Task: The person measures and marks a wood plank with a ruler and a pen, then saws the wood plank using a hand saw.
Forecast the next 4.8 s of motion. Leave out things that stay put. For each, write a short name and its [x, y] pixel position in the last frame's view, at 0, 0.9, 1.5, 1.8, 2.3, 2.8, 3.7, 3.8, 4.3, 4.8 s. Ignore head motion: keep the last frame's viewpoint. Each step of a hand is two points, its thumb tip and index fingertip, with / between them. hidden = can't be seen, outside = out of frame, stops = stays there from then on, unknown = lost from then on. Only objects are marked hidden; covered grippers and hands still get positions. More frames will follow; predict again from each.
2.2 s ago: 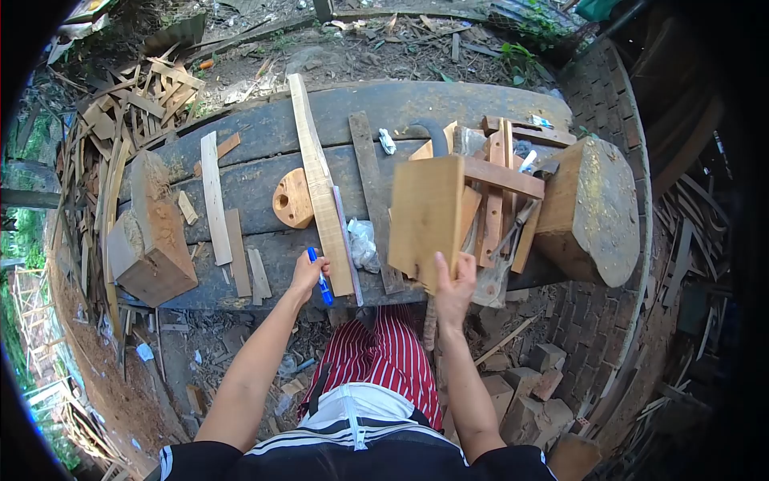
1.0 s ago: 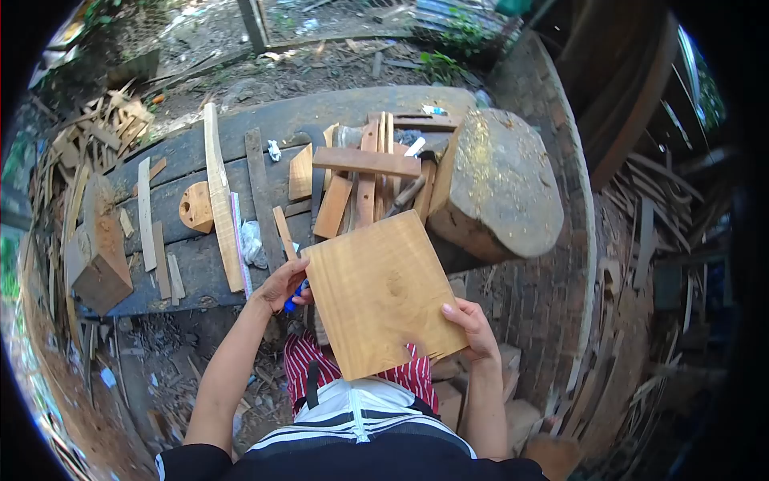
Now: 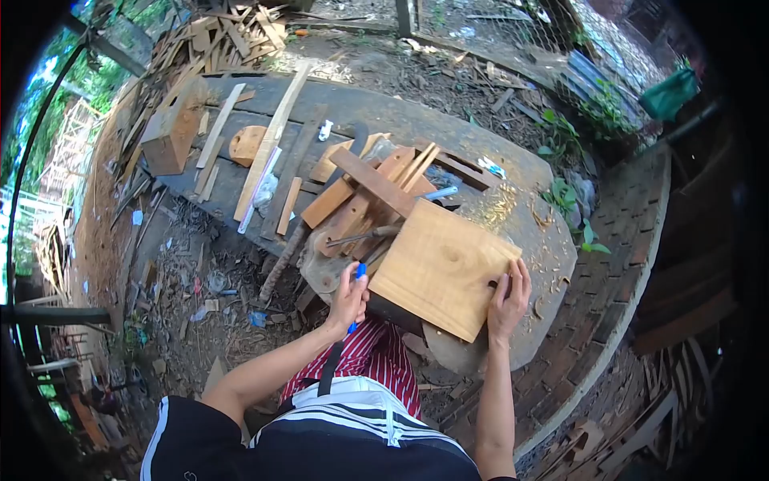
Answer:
blue and white marker pen: [357, 295] [384, 268] [314, 224] [285, 194] [276, 191] stops
long metal saw blade: [440, 194] [440, 194] [440, 194] [440, 194] [440, 194] [428, 178] [395, 138] [408, 157] [500, 241] [569, 247]
left hand: [371, 278]/[357, 259] [373, 243]/[390, 256] [305, 192]/[309, 196] [302, 180]/[298, 167] [412, 192]/[416, 187] [444, 194]/[448, 193] [358, 76]/[358, 63] [372, 93]/[377, 84] [413, 311]/[442, 299] [433, 318]/[470, 306]
right hand: [501, 276]/[511, 260] [384, 275]/[375, 277] [401, 260]/[399, 250] [434, 255]/[433, 245] [434, 249]/[432, 245] [438, 240]/[438, 239] [409, 186]/[425, 158] [409, 211]/[429, 185] [472, 282]/[484, 277] [532, 311]/[529, 296]

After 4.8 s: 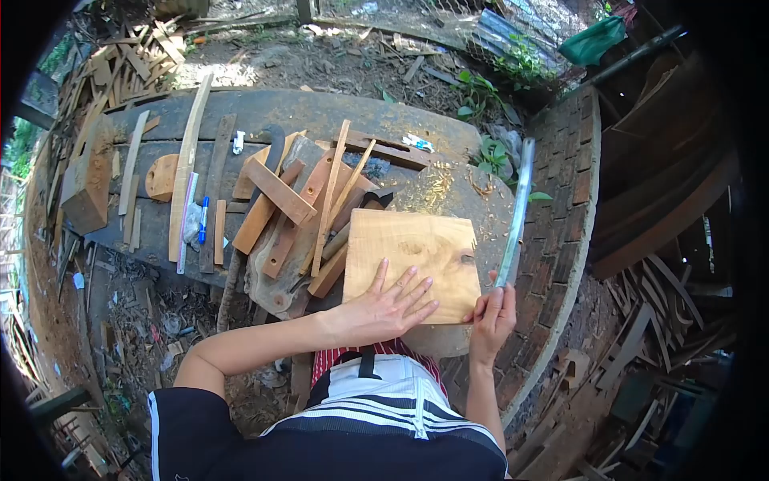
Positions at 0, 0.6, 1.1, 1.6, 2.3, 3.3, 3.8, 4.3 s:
square wooden plank with a knot: [411, 266] [478, 240] [485, 260] [469, 255] [467, 256] [490, 243] [475, 238] [477, 236]
long metal saw blade: [519, 214] [542, 244] [531, 253] [516, 237] [508, 248] [541, 266] [531, 258] [523, 258]
left hand: [402, 320]/[436, 299] [473, 292]/[503, 277] [476, 315]/[500, 303] [517, 235]/[517, 211] [514, 232]/[511, 205] [542, 213]/[544, 207] [514, 253]/[513, 222] [516, 254]/[516, 223]
right hand: [498, 288]/[491, 273] [546, 312]/[542, 300] [540, 313]/[536, 308] [534, 289]/[535, 284] [528, 299]/[529, 296] [544, 332]/[542, 328] [540, 320]/[539, 320] [540, 312]/[539, 314]

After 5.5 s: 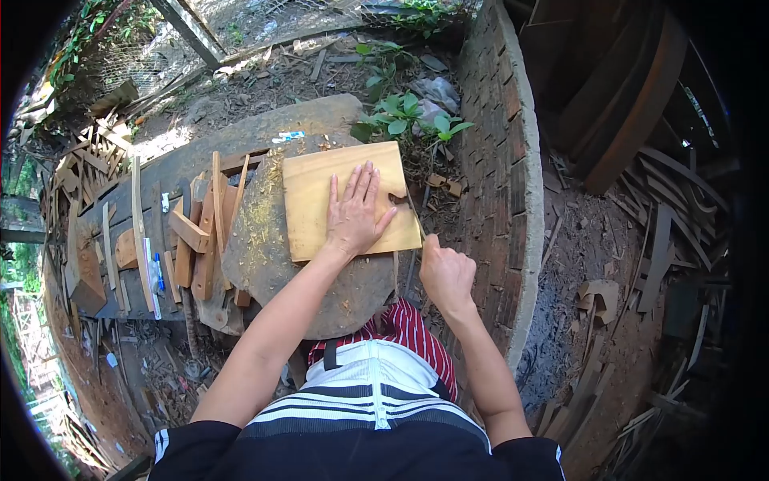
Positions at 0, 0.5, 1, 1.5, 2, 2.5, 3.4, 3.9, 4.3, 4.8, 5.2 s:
long metal saw blade: [413, 209] [416, 208] [419, 217] [414, 192] [414, 195] [419, 217] [419, 215] [418, 212] [417, 214] [413, 194] [413, 195]
right hand: [431, 251]/[435, 253] [433, 257]/[437, 258] [436, 286]/[438, 286] [427, 255]/[430, 255] [425, 250]/[429, 255] [430, 282]/[432, 281] [431, 278]/[437, 285] [428, 269]/[431, 278] [429, 277]/[432, 280] [427, 252]/[428, 254] [425, 248]/[427, 252]

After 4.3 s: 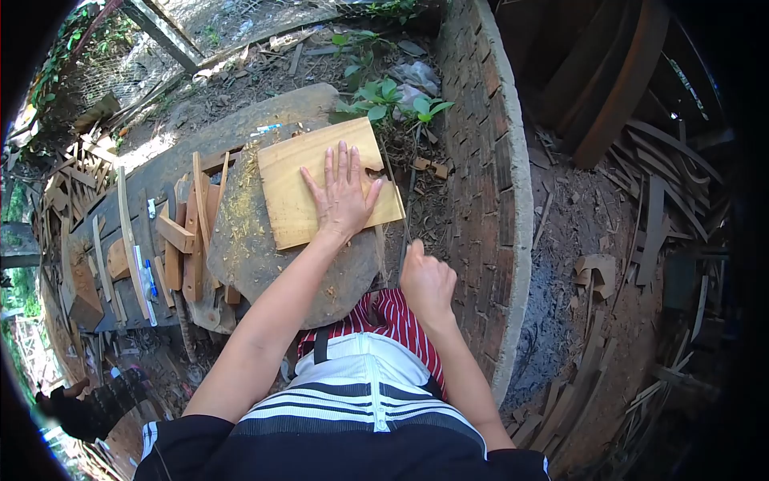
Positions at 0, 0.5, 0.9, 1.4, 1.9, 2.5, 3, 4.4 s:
long metal saw blade: [395, 192] [390, 172] [390, 173] [392, 177] [394, 195] [392, 191] [387, 177] [384, 171]
right hand: [413, 256]/[416, 259] [409, 231]/[410, 233] [406, 227]/[409, 231] [408, 236]/[409, 238] [407, 248]/[412, 254] [407, 250]/[415, 257] [405, 229]/[411, 236] [403, 225]/[407, 229]

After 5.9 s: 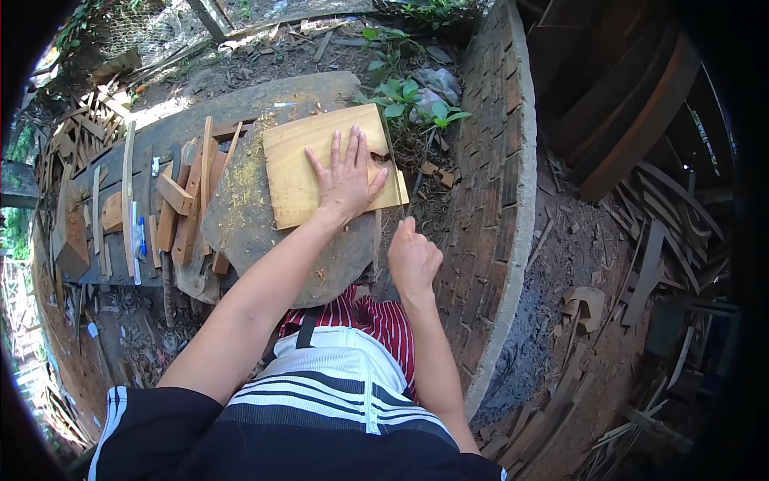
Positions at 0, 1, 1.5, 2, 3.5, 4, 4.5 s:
square wooden plank with a knot: hidden [332, 167] hidden hidden [321, 166] [310, 161] [310, 161]
long metal saw blade: [394, 168] [397, 175] [396, 180] [395, 170] [312, 177] [256, 201] [207, 198]
right hand: [403, 230]/[408, 239] [410, 235]/[414, 243] [406, 237]/[412, 245] [405, 231]/[411, 240] [348, 241]/[350, 239] [284, 253]/[292, 230] [200, 235]/[195, 216]

